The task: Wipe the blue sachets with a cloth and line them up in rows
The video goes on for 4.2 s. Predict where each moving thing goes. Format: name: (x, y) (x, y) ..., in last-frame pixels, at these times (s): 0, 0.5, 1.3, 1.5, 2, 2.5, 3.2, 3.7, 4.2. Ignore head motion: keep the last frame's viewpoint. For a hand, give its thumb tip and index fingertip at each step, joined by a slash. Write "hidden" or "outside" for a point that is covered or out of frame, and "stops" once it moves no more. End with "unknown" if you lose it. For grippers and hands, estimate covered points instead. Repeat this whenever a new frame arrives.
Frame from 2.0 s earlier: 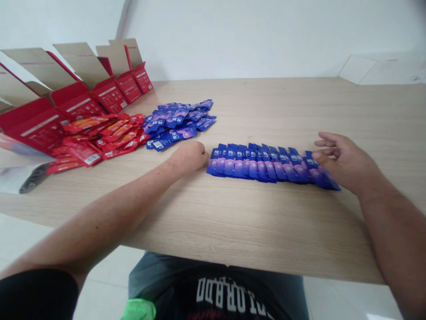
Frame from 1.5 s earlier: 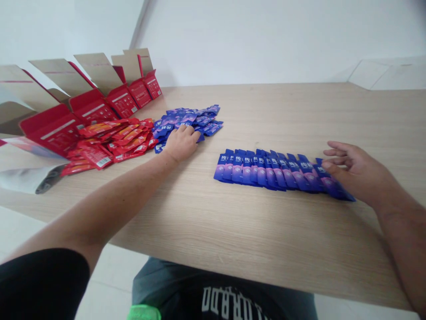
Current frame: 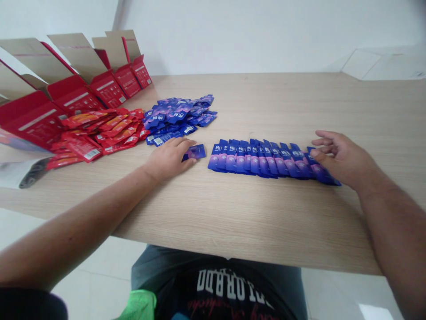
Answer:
blue sachet: (194, 153) (186, 167) (203, 155) (207, 157) (208, 156) (205, 157) (205, 157) hidden hidden
blue sachet: hidden hidden hidden hidden hidden hidden (177, 143) (196, 153) (194, 156)
left hand: (195, 161)/(196, 146) (188, 163)/(194, 158) (204, 170)/(209, 155) (210, 171)/(213, 154) (211, 171)/(209, 156) (192, 154)/(189, 144) (174, 136)/(172, 136) (195, 147)/(193, 154) (196, 165)/(194, 148)

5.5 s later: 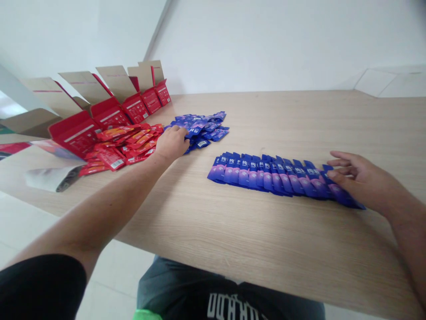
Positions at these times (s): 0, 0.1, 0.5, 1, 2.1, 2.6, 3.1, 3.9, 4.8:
blue sachet: hidden hidden (187, 123) (178, 176) (206, 168) (209, 168) (208, 168) (208, 168) hidden
blue sachet: hidden hidden hidden hidden hidden hidden hidden (184, 158) (199, 167)
left hand: (188, 140)/(188, 134) (191, 140)/(190, 131) (189, 123)/(187, 124) (192, 156)/(190, 156) (206, 181)/(209, 167) (210, 180)/(212, 167) (179, 161)/(181, 155) (185, 147)/(184, 148) (206, 148)/(201, 142)

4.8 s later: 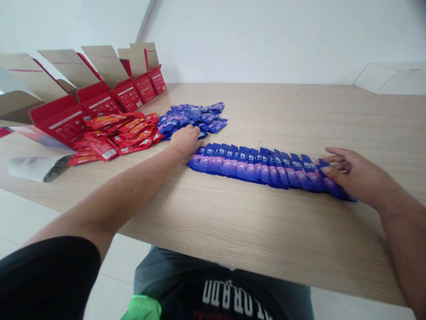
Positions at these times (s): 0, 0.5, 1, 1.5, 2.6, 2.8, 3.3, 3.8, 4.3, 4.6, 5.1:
row of overlapping blue sachets: (268, 167) (268, 167) (268, 167) (268, 167) (268, 167) (268, 167) (268, 167) (268, 167) (268, 167) (259, 166) (255, 164)
blue sachet: (199, 136) (202, 125) (178, 150) (185, 156) (186, 158) (186, 158) (186, 158) hidden hidden hidden hidden
blue sachet: hidden hidden hidden hidden hidden (186, 131) (177, 143) (181, 154) (183, 158) (185, 157) hidden
left hand: (202, 140)/(197, 134) (201, 130)/(200, 130) (163, 156)/(165, 159) (177, 168)/(182, 156) (183, 138)/(182, 137) (184, 134)/(183, 135) (174, 133)/(172, 136) (181, 150)/(179, 154) (186, 151)/(179, 156) (195, 156)/(191, 139) (203, 170)/(203, 147)
right hand: (321, 169)/(324, 149) (322, 169)/(325, 149) (319, 170)/(322, 151) (321, 169)/(324, 150) (322, 170)/(324, 151) (322, 170)/(324, 151) (321, 170)/(324, 151) (321, 170)/(324, 151) (321, 171)/(323, 151) (318, 167)/(321, 150) (314, 189)/(317, 161)

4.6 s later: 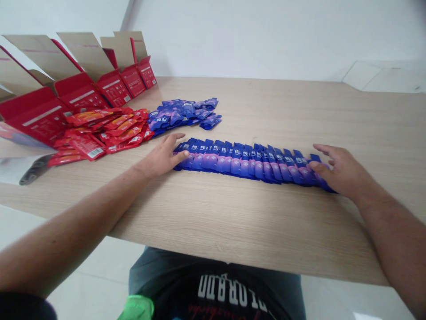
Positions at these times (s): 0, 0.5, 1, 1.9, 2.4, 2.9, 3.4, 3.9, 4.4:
row of overlapping blue sachets: (254, 163) (247, 160) (243, 160) (250, 160) (251, 159) (251, 159) (251, 159) (257, 152) (267, 136)
left hand: (188, 154)/(185, 136) (197, 168)/(197, 144) (203, 171)/(207, 148) (219, 171)/(222, 150) (221, 173)/(224, 150) (233, 176)/(228, 145) (241, 171)/(230, 142) (250, 163)/(238, 136) (264, 144)/(250, 124)
right hand: (309, 162)/(312, 145) (306, 184)/(309, 156) (288, 188)/(285, 162) (283, 181)/(284, 158) (283, 183)/(284, 158) (276, 184)/(283, 154) (271, 181)/(282, 152) (273, 171)/(285, 145) (278, 152)/(289, 132)

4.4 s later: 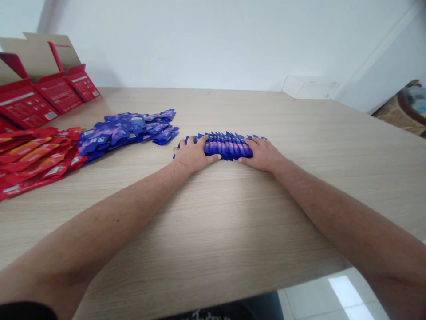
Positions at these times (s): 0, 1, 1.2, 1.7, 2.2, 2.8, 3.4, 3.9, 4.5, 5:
row of overlapping blue sachets: (225, 147) (223, 126) (223, 124) (223, 122) (224, 121) (227, 121) (225, 122) stops
blue sachet: hidden hidden hidden hidden hidden hidden hidden hidden (168, 134) (180, 151)
blue sachet: hidden hidden hidden hidden hidden hidden hidden hidden (168, 137) (180, 157)
left hand: (222, 155)/(208, 136) (221, 131)/(209, 119) (221, 130)/(209, 118) (222, 127)/(210, 116) (222, 127)/(210, 115) (193, 138)/(193, 133) (194, 137)/(195, 134) (198, 139)/(200, 136) (174, 141)/(169, 134) (182, 162)/(178, 150)
right hand: (238, 160)/(245, 139) (234, 136)/(238, 121) (234, 135)/(239, 121) (233, 132)/(238, 119) (234, 131)/(238, 117) (268, 127)/(267, 122) (264, 131)/(262, 125) (264, 131)/(263, 123) (265, 153)/(263, 139) (203, 173)/(204, 157)

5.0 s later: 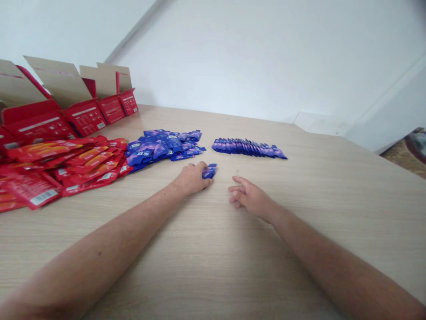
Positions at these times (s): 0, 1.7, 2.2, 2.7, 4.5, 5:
blue sachet: (209, 170) (295, 149) (286, 153) (286, 152) hidden hidden
blue sachet: (208, 175) (219, 170) (219, 170) (220, 172) (287, 152) (282, 155)
left hand: (210, 180)/(206, 168) (213, 175)/(213, 173) (214, 174)/(212, 173) (217, 175)/(215, 172) (232, 204)/(240, 200) (233, 208)/(238, 204)
right hand: (232, 193)/(231, 178) (294, 143)/(296, 143) (287, 148)/(291, 146) (287, 158)/(284, 157) (279, 142)/(282, 139) (235, 155)/(232, 151)

